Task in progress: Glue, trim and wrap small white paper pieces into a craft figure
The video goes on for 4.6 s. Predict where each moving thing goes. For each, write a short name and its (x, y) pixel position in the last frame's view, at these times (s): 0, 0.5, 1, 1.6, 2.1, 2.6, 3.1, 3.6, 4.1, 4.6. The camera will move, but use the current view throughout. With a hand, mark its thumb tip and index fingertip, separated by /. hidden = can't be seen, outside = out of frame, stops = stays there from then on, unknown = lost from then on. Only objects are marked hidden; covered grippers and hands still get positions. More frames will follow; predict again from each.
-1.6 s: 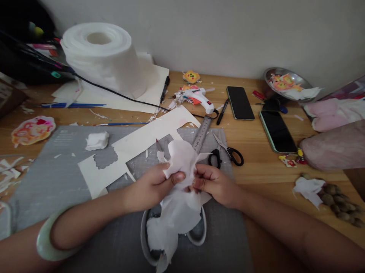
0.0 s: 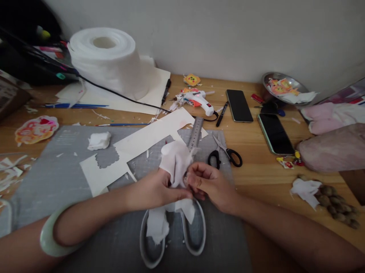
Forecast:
torn white tissue sheet: (174, 180) (177, 183) (177, 184) (176, 184) (179, 187) (176, 183) (179, 189) (180, 188) (181, 190) (182, 195)
left hand: (193, 195)/(194, 192) (188, 179)/(183, 186) (189, 169)/(183, 181) (187, 171)/(184, 180) (190, 178)/(189, 180) (185, 168)/(186, 171) (189, 187)/(192, 179) (190, 187)/(196, 182) (190, 190)/(193, 179) (193, 193)/(200, 182)
right hand: (186, 179)/(189, 180) (192, 176)/(194, 185) (187, 183)/(188, 180) (191, 175)/(195, 182) (190, 180)/(189, 184) (203, 161)/(204, 169) (188, 183)/(187, 183) (194, 176)/(194, 184) (188, 185)/(183, 184) (198, 183)/(197, 190)

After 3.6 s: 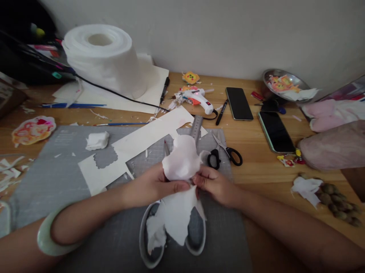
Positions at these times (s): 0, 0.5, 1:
torn white tissue sheet: (179, 188) (180, 190) (181, 195)
left hand: (190, 186)/(195, 182) (189, 190)/(193, 178) (193, 193)/(199, 181)
right hand: (193, 176)/(193, 183) (187, 184)/(183, 184) (197, 183)/(196, 190)

